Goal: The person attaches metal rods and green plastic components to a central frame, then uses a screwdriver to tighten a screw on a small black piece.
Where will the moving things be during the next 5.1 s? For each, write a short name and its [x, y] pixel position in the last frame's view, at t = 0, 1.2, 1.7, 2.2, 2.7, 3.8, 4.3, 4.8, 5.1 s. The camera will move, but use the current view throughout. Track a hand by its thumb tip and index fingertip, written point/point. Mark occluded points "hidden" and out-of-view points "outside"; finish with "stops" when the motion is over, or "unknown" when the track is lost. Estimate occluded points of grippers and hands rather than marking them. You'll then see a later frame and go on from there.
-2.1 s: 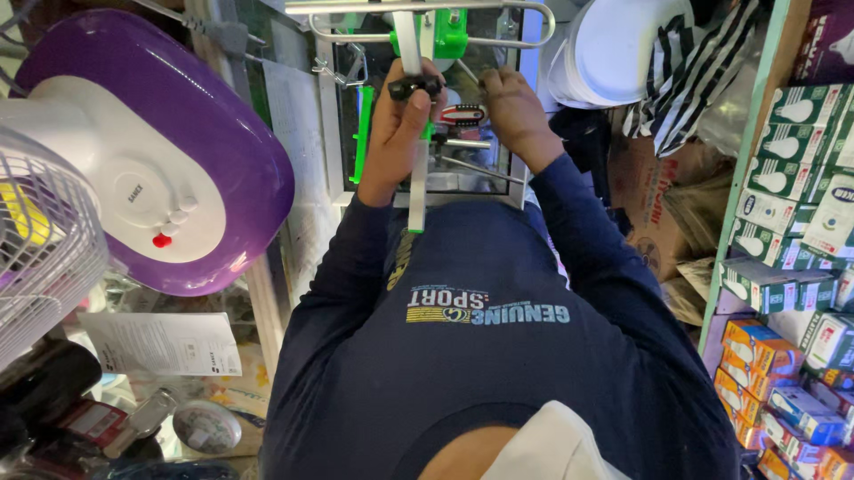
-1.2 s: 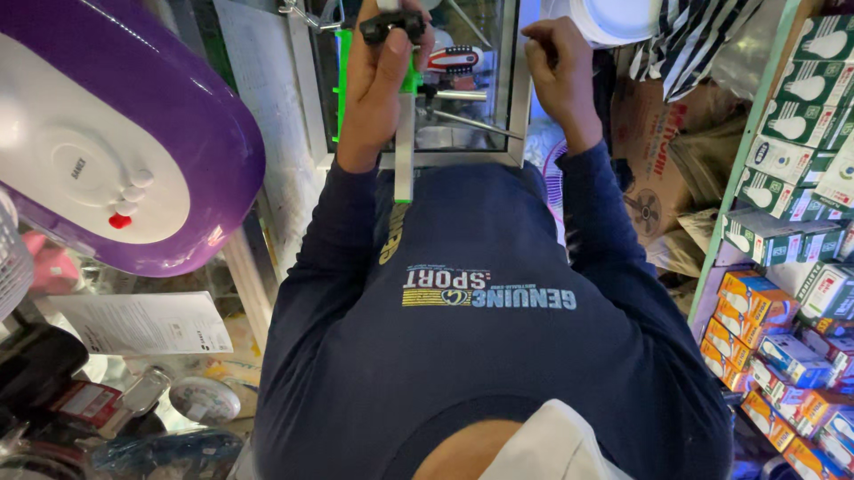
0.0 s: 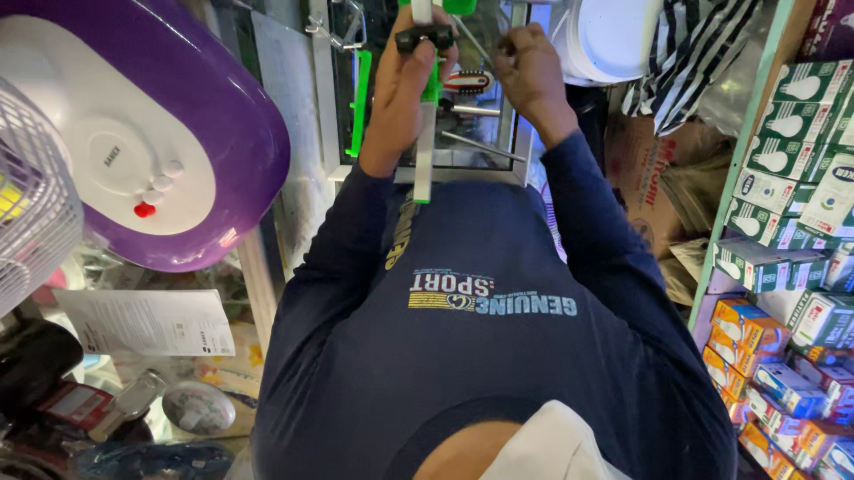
metal antenna frame with green and black fittings: [426, 29] [470, 22] [478, 16] [476, 19] [474, 24] [464, 78] [464, 91] [449, 95] [445, 70]
thin metal screwdriver shaft: [478, 47] [398, 103] [385, 93] [358, 102] [328, 106] [364, 128] [395, 117] [427, 102] [417, 105]
left hand: [429, 46]/[445, 22] [476, 44]/outside [482, 42]/outside [480, 49]/outside [479, 50]/[484, 6] [471, 41]/[483, 49] [462, 48]/[466, 36] [464, 49]/[470, 24] [460, 46]/[464, 16]
right hand: [501, 59]/[507, 46] [514, 103]/[509, 93] [508, 92]/[504, 85] [490, 105]/[495, 88] [474, 105]/[471, 87] [464, 106]/[468, 93] [471, 100]/[478, 80] [544, 78]/[537, 59] [539, 88]/[533, 70]

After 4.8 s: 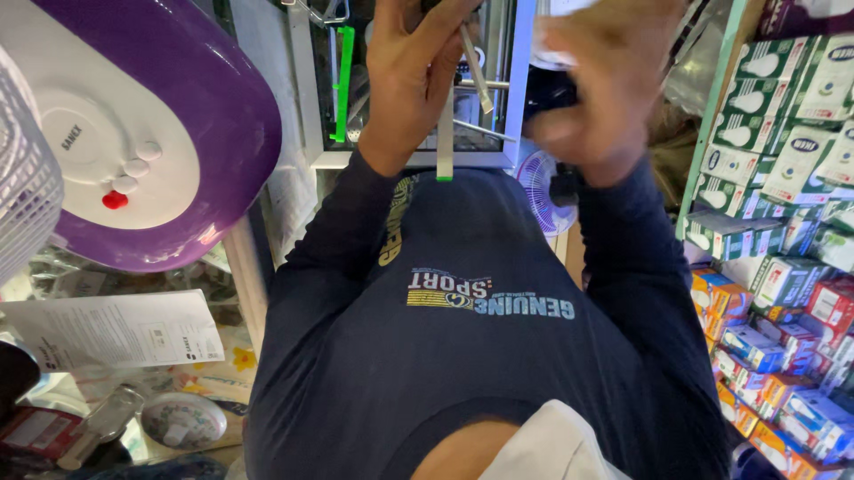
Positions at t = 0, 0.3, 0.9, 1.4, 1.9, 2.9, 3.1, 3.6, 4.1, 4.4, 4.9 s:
metal antenna frame with green and black fittings: [450, 73] [445, 45] outside outside outside outside outside outside outside outside outside
screwdriver handle with stars and stripes: hidden hidden [490, 55] [738, 128] [607, 190] [553, 158] [528, 162] [557, 152] [607, 126] [616, 111] [595, 79]
thin metal screwdriver shaft: [475, 67] [465, 64] [448, 50] [491, 57] [506, 61] [485, 61] [478, 60] [478, 36] [513, 10] [525, 3] outside
left hand: [464, 23]/outside [460, 19]/outside [443, 20]/outside [470, 25]/outside [488, 29]/outside [490, 28]/outside [488, 24]/outside [484, 8]/outside outside outside outside
right hand: [553, 52]/[547, 31] [526, 69]/[520, 50] [492, 77]/[491, 46] [745, 171]/[806, 113] [581, 221]/[663, 191] [491, 186]/[555, 131] [486, 202]/[523, 149] [522, 181]/[566, 141] [579, 144]/[622, 118] [585, 151]/[610, 118] [575, 131]/[598, 76]

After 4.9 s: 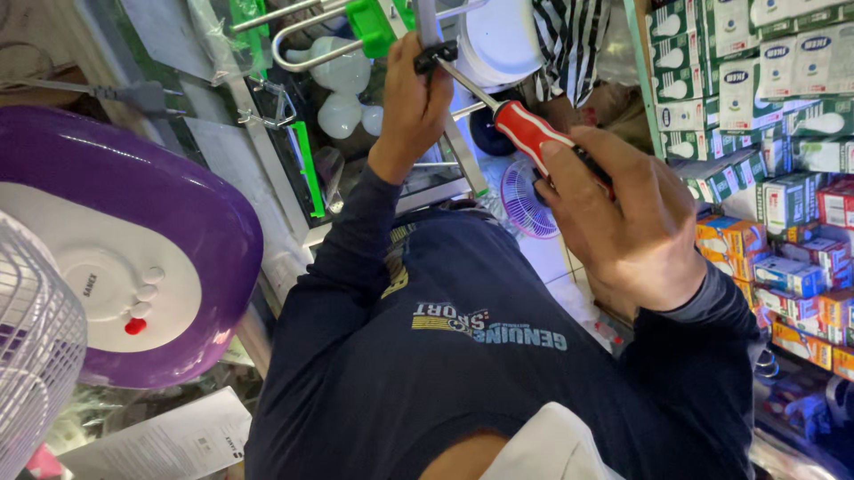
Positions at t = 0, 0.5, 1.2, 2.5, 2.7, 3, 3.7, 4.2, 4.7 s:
metal antenna frame with green and black fittings: [422, 35] [422, 41] [435, 51] [442, 74] [443, 76] [441, 77] [441, 80] [427, 46] [423, 47]
screwdriver handle with stars and stripes: [550, 144] [550, 139] [548, 144] [537, 136] [534, 135] [550, 138] [533, 132] [528, 127] [530, 136]
left hand: [442, 68]/[439, 45] [408, 56]/[431, 27] [417, 55]/[446, 41] [427, 43]/[454, 63] [433, 44]/[454, 68] [430, 46]/[453, 69] [432, 50]/[455, 70] [422, 50]/[447, 45] [416, 45]/[438, 39]
right hand: [549, 182]/[551, 148] [553, 179]/[556, 133] [549, 192]/[567, 148] [548, 160]/[557, 132] [541, 170]/[557, 137] [542, 170]/[573, 127] [547, 173]/[557, 128] [544, 156]/[551, 134] [532, 167]/[544, 123]

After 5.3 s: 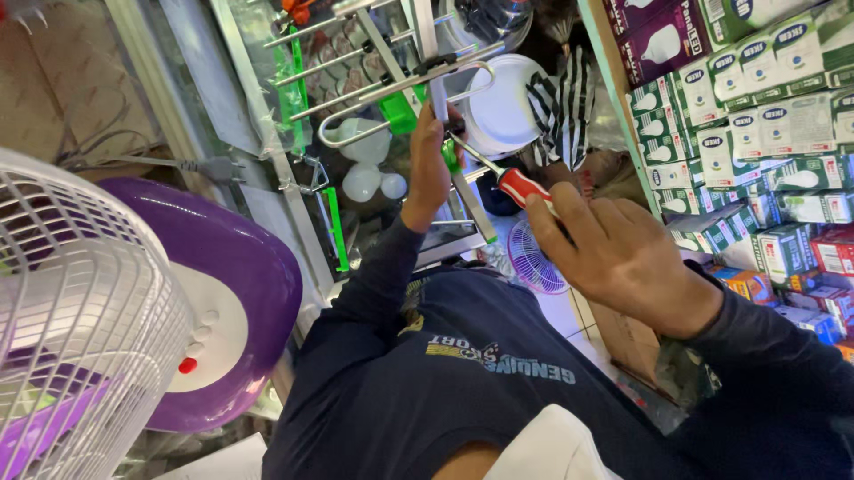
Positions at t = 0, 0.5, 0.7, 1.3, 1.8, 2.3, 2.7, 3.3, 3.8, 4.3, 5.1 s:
metal antenna frame with green and black fittings: [432, 99] [433, 100] [433, 96] [427, 95] [422, 92] [421, 98] [395, 108] [369, 183] [329, 236] [326, 269] [365, 268]
screwdriver handle with stars and stripes: [527, 192] [548, 199] [556, 186] [582, 191] [584, 181] [595, 194] [648, 175] [509, 218] [459, 234] [425, 250] [434, 233]
thin metal screwdriver shaft: [474, 152] [503, 167] [568, 154] [752, 151] [828, 133] hidden [624, 119] [488, 210] [435, 251] [410, 274] [429, 246]
left hand: [436, 120]/[454, 115] [433, 117]/[454, 115] [428, 110]/[452, 110] [422, 109]/[446, 109] [413, 107]/[438, 103] [410, 109]/[441, 109] [413, 127]/[405, 99] [374, 204]/[371, 178] [327, 249]/[329, 224] [312, 281]/[320, 256] [331, 265]/[348, 258]
right hand: [562, 212]/[541, 192] [545, 222]/[551, 180] [571, 215]/[555, 184] [539, 218]/[552, 183] [555, 212]/[548, 191] [541, 218]/[556, 186] [624, 188]/[634, 155] [500, 225]/[498, 195] [462, 230]/[448, 205] [434, 244]/[412, 226] [438, 235]/[423, 209]

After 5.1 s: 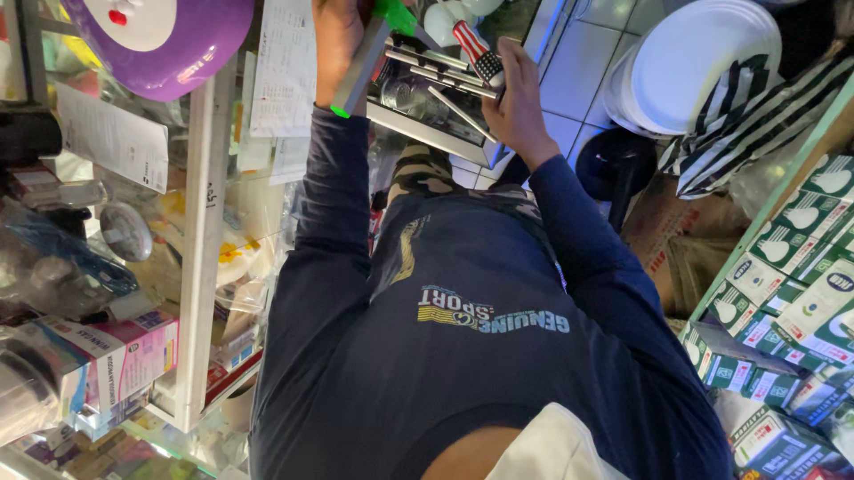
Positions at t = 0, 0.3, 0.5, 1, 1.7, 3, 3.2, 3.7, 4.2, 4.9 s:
metal antenna frame with green and black fittings: [387, 20] [418, 10] [454, 5] outside outside outside outside outside outside outside
screwdriver handle with stars and stripes: [479, 55] [530, 48] stops
thin metal screwdriver shaft: [444, 9] [482, 0] [482, 0] hidden hidden hidden hidden hidden hidden hidden
aluminium rod: [462, 113] [462, 113] [499, 113] [600, 102] outside outside outside outside outside outside
left hand: outside outside outside outside outside outside outside [560, 4]/outside outside [551, 8]/outside
right hand: [488, 89]/[500, 38] [522, 115]/[535, 101] [516, 137]/[528, 126] [613, 148]/[613, 114] [581, 13]/outside [578, 5]/outside [574, 6]/outside [572, 2]/outside outside [534, 0]/outside

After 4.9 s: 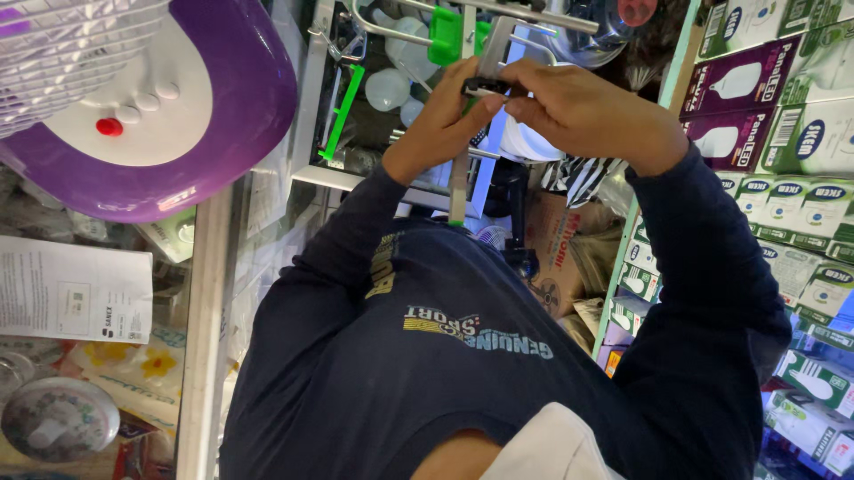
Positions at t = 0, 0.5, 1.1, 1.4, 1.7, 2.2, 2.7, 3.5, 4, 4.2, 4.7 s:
metal antenna frame with green and black fittings: [486, 59] [472, 59] [480, 58] [464, 51] [469, 52] [482, 56] [463, 54] [467, 88] [453, 56] [449, 51] [443, 44]
aluminium rod: [502, 95] [485, 97] [480, 97] [470, 91] [473, 91] [470, 90] [455, 85] [455, 120] [430, 55] [436, 84] [423, 71]
left hand: [496, 103]/[498, 65] [478, 100]/[480, 82] [490, 103]/[480, 105] [471, 94]/[477, 78] [476, 97]/[480, 68] [491, 98]/[489, 92] [462, 90]/[471, 63] [471, 117]/[477, 102] [442, 63]/[454, 75] [457, 85]/[461, 63] [438, 75]/[453, 51]
right hand: [506, 111]/[499, 78] [502, 112]/[510, 87] [522, 99]/[520, 111] [517, 109]/[517, 94] [526, 107]/[533, 101] [524, 99]/[528, 118] [564, 87]/[543, 85] [532, 140]/[534, 139] [543, 154]/[537, 157] [526, 156]/[523, 159] [518, 135]/[519, 128]

